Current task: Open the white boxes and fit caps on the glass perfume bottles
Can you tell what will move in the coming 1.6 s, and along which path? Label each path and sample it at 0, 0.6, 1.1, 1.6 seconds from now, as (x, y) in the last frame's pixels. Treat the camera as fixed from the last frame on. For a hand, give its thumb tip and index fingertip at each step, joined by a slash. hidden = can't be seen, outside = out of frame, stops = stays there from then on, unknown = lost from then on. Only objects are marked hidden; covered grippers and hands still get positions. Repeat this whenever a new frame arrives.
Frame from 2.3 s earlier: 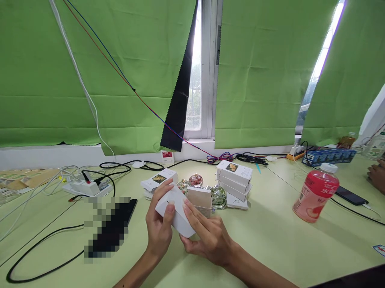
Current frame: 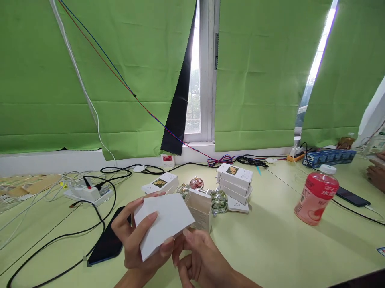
right hand: (188, 228)/(175, 251) (185, 231)/(178, 215) (187, 230)/(180, 214) (191, 216)/(182, 214)

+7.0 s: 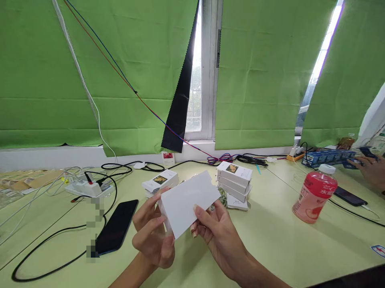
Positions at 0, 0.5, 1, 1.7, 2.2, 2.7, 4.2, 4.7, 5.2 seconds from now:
white cardboard box insert: (189, 202) (190, 202) (214, 176) (204, 186) (206, 187) (208, 189) (210, 196) stops
white printed perfume box: hidden hidden (199, 213) (201, 215) (202, 216) (203, 217) (205, 219) stops
left hand: (170, 227)/(162, 222) (172, 226)/(164, 220) (184, 201)/(186, 196) (193, 201)/(194, 194) (196, 202)/(192, 190) (197, 204)/(194, 195) (200, 209)/(200, 196) (200, 209)/(199, 199) (200, 209)/(200, 200)
right hand: (197, 207)/(196, 200) (198, 206)/(198, 197) (214, 185)/(218, 179) (209, 193)/(210, 192) (212, 193)/(211, 191) (214, 194)/(213, 192) (217, 199)/(212, 197) (217, 200)/(213, 201) (216, 202)/(216, 204)

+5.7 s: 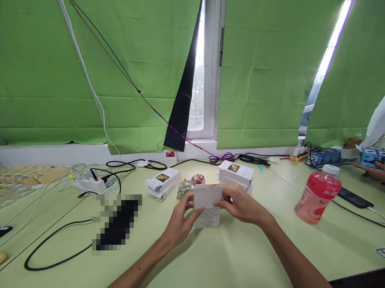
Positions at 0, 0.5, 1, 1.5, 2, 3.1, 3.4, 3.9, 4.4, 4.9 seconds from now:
right hand: (216, 201)/(219, 206) (214, 201)/(216, 206) (213, 196)/(205, 191) (217, 195)/(202, 192) (217, 196)/(202, 193) (213, 202)/(201, 203) (212, 204)/(201, 206) (212, 204)/(202, 209) stops

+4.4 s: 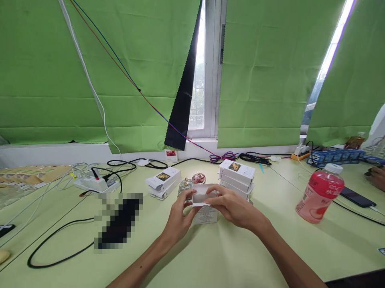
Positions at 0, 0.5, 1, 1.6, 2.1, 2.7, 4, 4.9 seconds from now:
white printed perfume box: (205, 210) (205, 210) (203, 209) (204, 209) (203, 209) (204, 207) (170, 173) (186, 170)
left hand: (199, 203)/(197, 193) (199, 203)/(197, 192) (199, 204)/(195, 190) (199, 203)/(195, 201) (197, 204)/(194, 205) (199, 204)/(195, 207) (168, 166)/(163, 169) (185, 170)/(183, 172)
right hand: (213, 203)/(204, 209) (213, 203)/(204, 209) (210, 206)/(202, 200) (211, 201)/(209, 203) (211, 205)/(209, 208) (209, 202)/(211, 209) (220, 186)/(221, 199) (209, 195)/(214, 209)

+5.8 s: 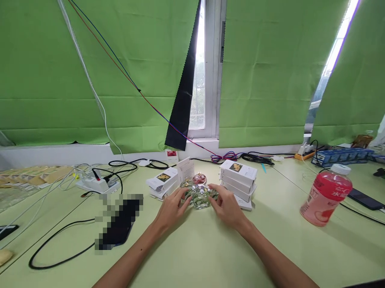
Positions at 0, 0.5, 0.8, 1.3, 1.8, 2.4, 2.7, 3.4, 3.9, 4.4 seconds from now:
green glass perfume bottle: (198, 198) (196, 197) (194, 199) (191, 201) stops
left hand: (190, 197)/(190, 193) (197, 206)/(190, 190) (199, 205)/(190, 192) (194, 205)/(187, 195) (191, 204)/(184, 191) (191, 202)/(184, 190) (194, 208)/(192, 210) (203, 220)/(199, 230) (187, 199)/(185, 203) (193, 202)/(187, 197)
right hand: (211, 197)/(207, 187) (206, 205)/(202, 191) (203, 212)/(200, 192) (221, 187)/(217, 182) (217, 191)/(217, 183) (216, 193)/(215, 184) (216, 195)/(214, 185) (215, 192)/(215, 180) (219, 189)/(216, 186) (205, 212)/(199, 196)

